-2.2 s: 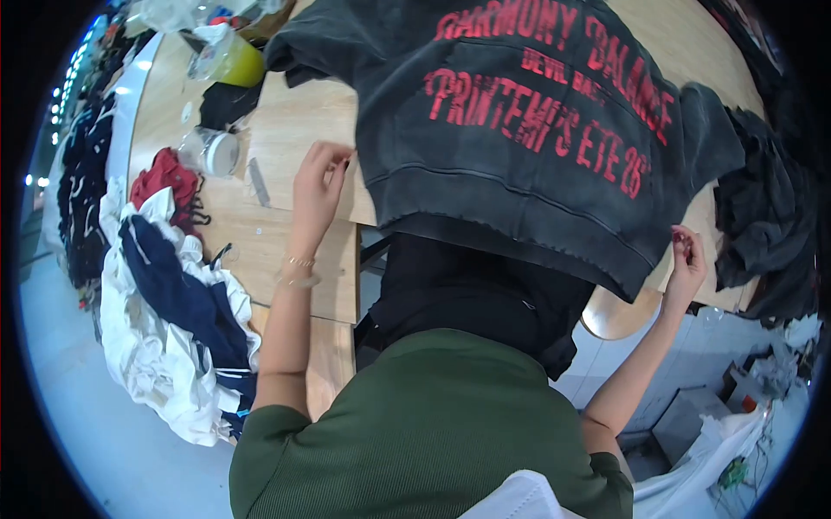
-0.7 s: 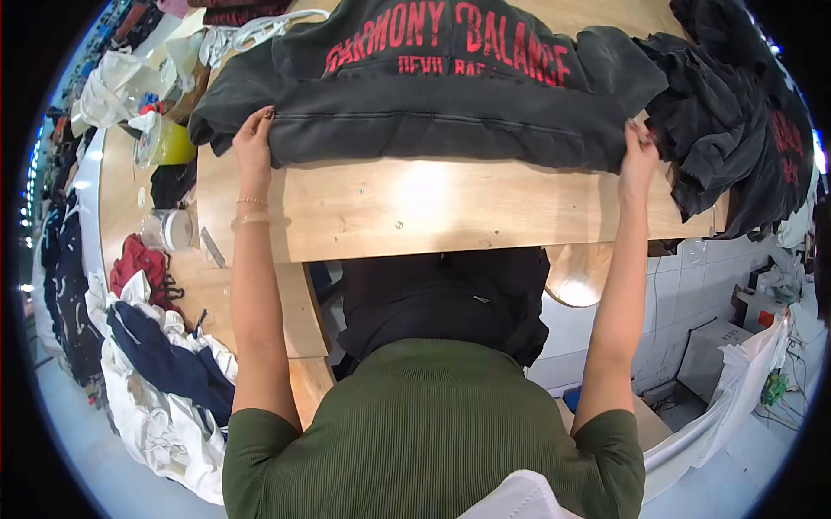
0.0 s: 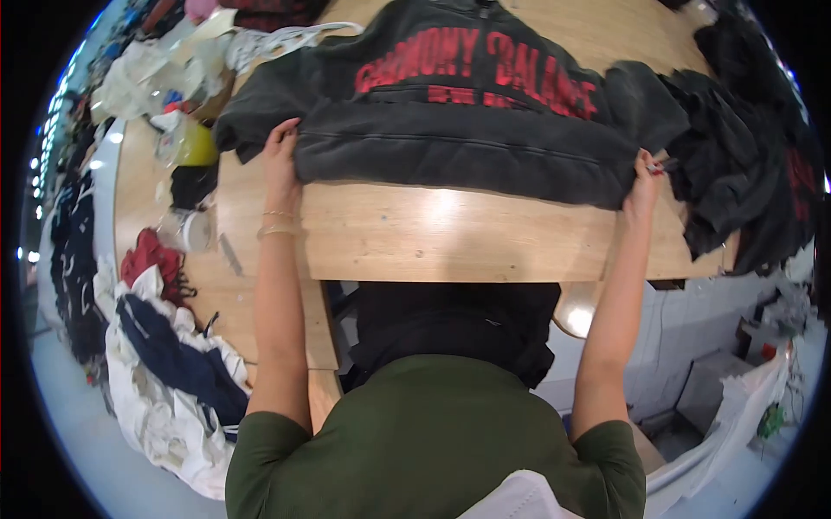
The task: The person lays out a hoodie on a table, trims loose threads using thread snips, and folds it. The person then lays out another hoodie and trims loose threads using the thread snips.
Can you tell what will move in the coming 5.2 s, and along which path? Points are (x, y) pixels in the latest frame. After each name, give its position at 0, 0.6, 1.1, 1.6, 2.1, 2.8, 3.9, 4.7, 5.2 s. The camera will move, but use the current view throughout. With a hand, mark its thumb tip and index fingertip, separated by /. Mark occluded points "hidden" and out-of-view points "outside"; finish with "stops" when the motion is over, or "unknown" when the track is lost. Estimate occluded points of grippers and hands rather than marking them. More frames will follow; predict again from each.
dark gray zip hoodie with red lettering: (467, 110) (457, 119) (471, 151) (494, 152) (470, 150) (461, 149) (465, 189) (450, 183) (450, 183)
red-handled thread snips: (660, 165) (679, 224) (679, 139) (625, 173) (625, 192) hidden (654, 68) (583, 206) (577, 140)
left hand: (293, 129)/(296, 119) (276, 203)/(288, 196) (272, 112)/(264, 124) (397, 206)/(377, 172) (422, 211)/(389, 185) (282, 131)/(289, 131) (347, 7)/outside (414, 233)/(412, 190) (393, 115)/(394, 109)
right hand: (636, 153)/(636, 145) (649, 217)/(647, 211) (653, 126)/(657, 132) (609, 177)/(605, 174) (595, 189)/(612, 185) (598, 145)/(612, 141) (624, 61)/(615, 58) (589, 206)/(573, 175) (586, 145)/(577, 130)

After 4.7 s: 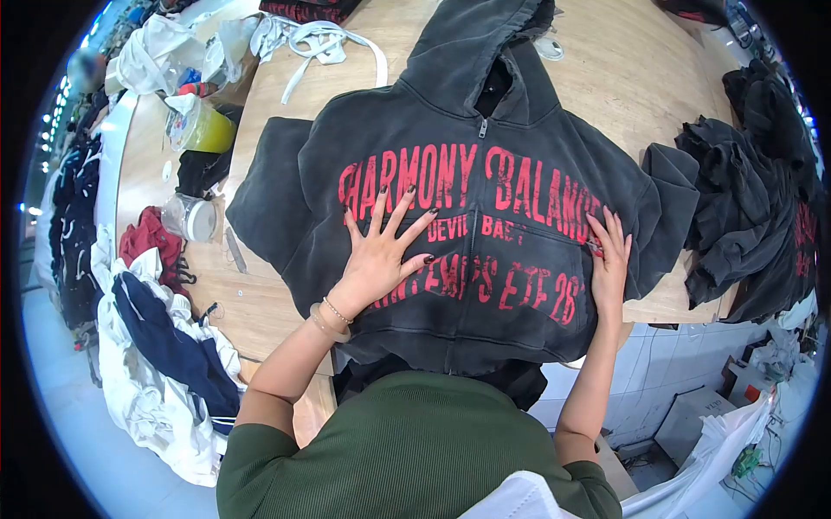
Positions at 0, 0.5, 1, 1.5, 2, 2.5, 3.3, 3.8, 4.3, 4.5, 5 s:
dark gray zip hoodie with red lettering: (470, 214) (470, 214) (469, 203) (459, 202) (460, 203) (472, 197) (468, 198) (471, 193) (500, 200) (494, 202) (505, 209)
red-handled thread snips: (595, 249) (601, 185) (510, 125) (467, 118) (459, 117) (530, 69) (555, 102) (558, 103) (669, 228) (693, 271) (679, 281)
left hand: (427, 257)/(430, 214) (421, 134)/(422, 128) (432, 108)/(432, 102) (424, 101)/(429, 98) (423, 98)/(430, 94) (454, 85)/(462, 75) (457, 88)/(458, 83) (429, 55)/(433, 56) (506, 2)/(506, 5) (522, 21)/(498, 19) (326, 56)/(333, 29)
right hand: (600, 249)/(590, 217) (609, 193)/(603, 175) (511, 135)/(522, 137) (464, 123)/(481, 119) (458, 119)/(473, 116) (527, 80)/(543, 75) (548, 109)/(562, 105) (550, 109)/(563, 105) (682, 214)/(685, 207) (687, 272)/(687, 275) (668, 277)/(676, 280)

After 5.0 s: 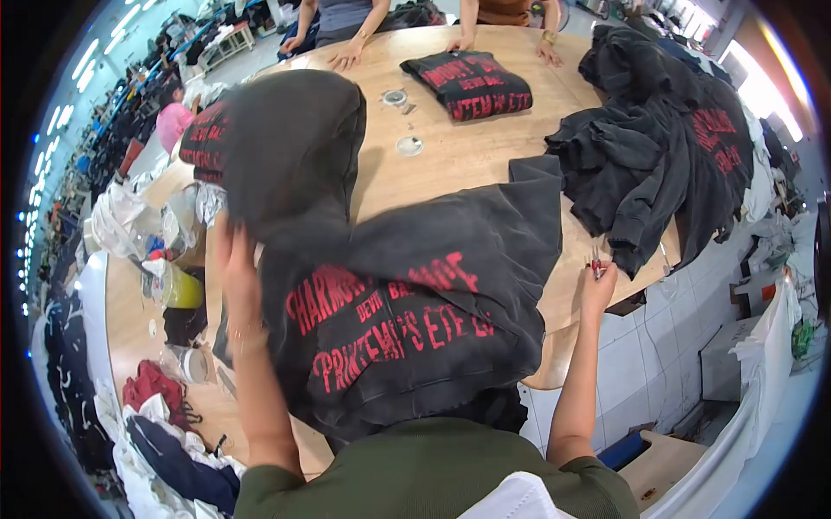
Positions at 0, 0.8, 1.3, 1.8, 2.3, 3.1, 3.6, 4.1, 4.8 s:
dark gray zip hoodie with red lettering: (390, 285) (380, 323) (373, 319) (368, 308) (355, 291) (407, 268) (403, 272) (394, 226) (277, 466)
red-handled thread snips: (597, 263) hidden hidden (574, 237) stops
left hand: (249, 225)/(248, 204) (286, 283)/(281, 264) (252, 295)/(235, 282) (455, 280)/(466, 260) (443, 260)/(445, 247) (271, 317)/(268, 301) (277, 328)/(277, 315) (206, 159)/(208, 160) unknown
right hand: (588, 267)/(598, 265) (506, 195)/(492, 186) (555, 257)/(543, 243) (529, 351)/(524, 366) (531, 312)/(523, 307) (534, 282)/(530, 270) (521, 309)/(519, 303) (557, 75)/(557, 73) unknown

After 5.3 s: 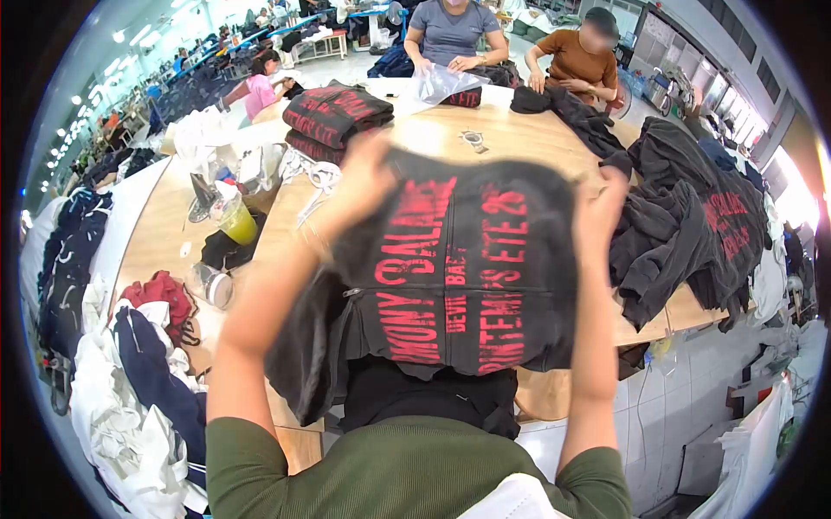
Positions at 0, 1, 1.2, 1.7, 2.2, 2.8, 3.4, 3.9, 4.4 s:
dark gray zip hoodie with red lettering: (441, 272) (437, 323) (436, 321) (432, 319) (426, 308) (452, 108) (440, 264) (424, 290) (424, 290)
left hand: (381, 175)/(374, 147) (329, 258)/(329, 264) (333, 261)/(334, 270) (325, 263)/(328, 260) (299, 221)/(302, 222) (246, 47)/(254, 44) (338, 312)/(333, 316) (337, 321)/(330, 311) (316, 270)/(308, 251)
right hand: (579, 187)/(594, 177) (546, 276)/(549, 282) (543, 271)/(548, 284) (546, 271)/(550, 276) (590, 233)/(589, 235) (677, 88)/(673, 82) (578, 296)/(578, 303) (577, 314)/(581, 312) (514, 305)/(517, 283)

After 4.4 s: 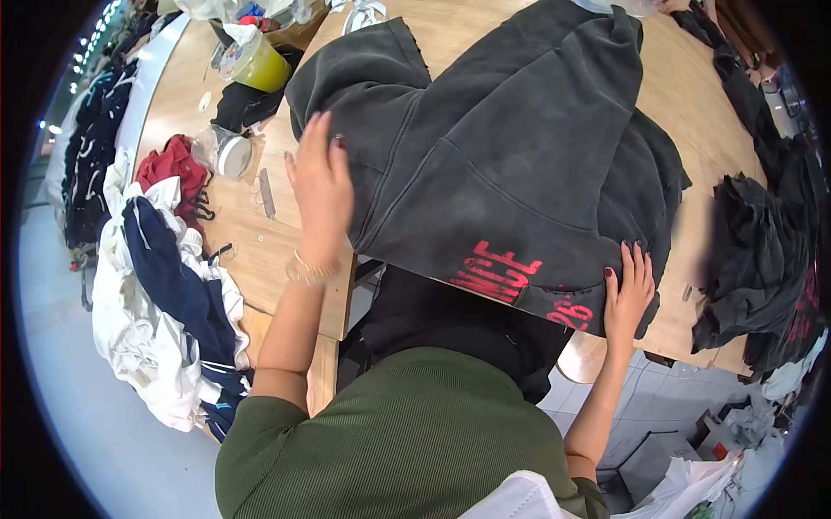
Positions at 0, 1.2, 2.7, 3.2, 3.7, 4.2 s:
dark gray zip hoodie with red lettering: (500, 175) (497, 186) (528, 174) (544, 201) (538, 192) (566, 195)
left hand: (356, 153)/(346, 122) (389, 229)/(418, 227) (554, 304)/(584, 256) (596, 296)/(618, 269) unknown
right hand: (610, 271)/(626, 245) (712, 290)/(707, 280) (621, 206)/(634, 200) (706, 311)/(703, 318) (694, 313)/(691, 306) (707, 329)/(709, 327)

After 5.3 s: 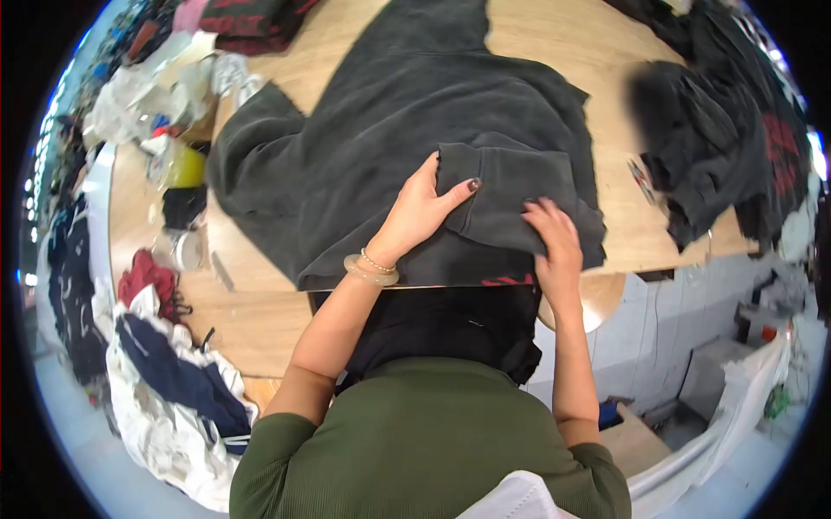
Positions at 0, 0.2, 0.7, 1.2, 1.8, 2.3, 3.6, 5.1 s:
dark gray zip hoodie with red lettering: (428, 162) (392, 173) (403, 167) (403, 156) (403, 156) (403, 156) (403, 156) (406, 141)
left hand: (460, 176)/(452, 163) (314, 180)/(316, 165) (455, 162)/(447, 139) (443, 166)/(444, 135) (440, 257)/(440, 201) (440, 256)/(441, 204) (442, 256)/(444, 208) (441, 171)/(449, 164)
right hand: (543, 246)/(525, 219) (512, 264)/(488, 237) (484, 270)/(461, 250) (481, 226)/(481, 218) (453, 180)/(458, 175) (455, 179)/(457, 175) (458, 174)/(458, 171) (455, 226)/(458, 193)

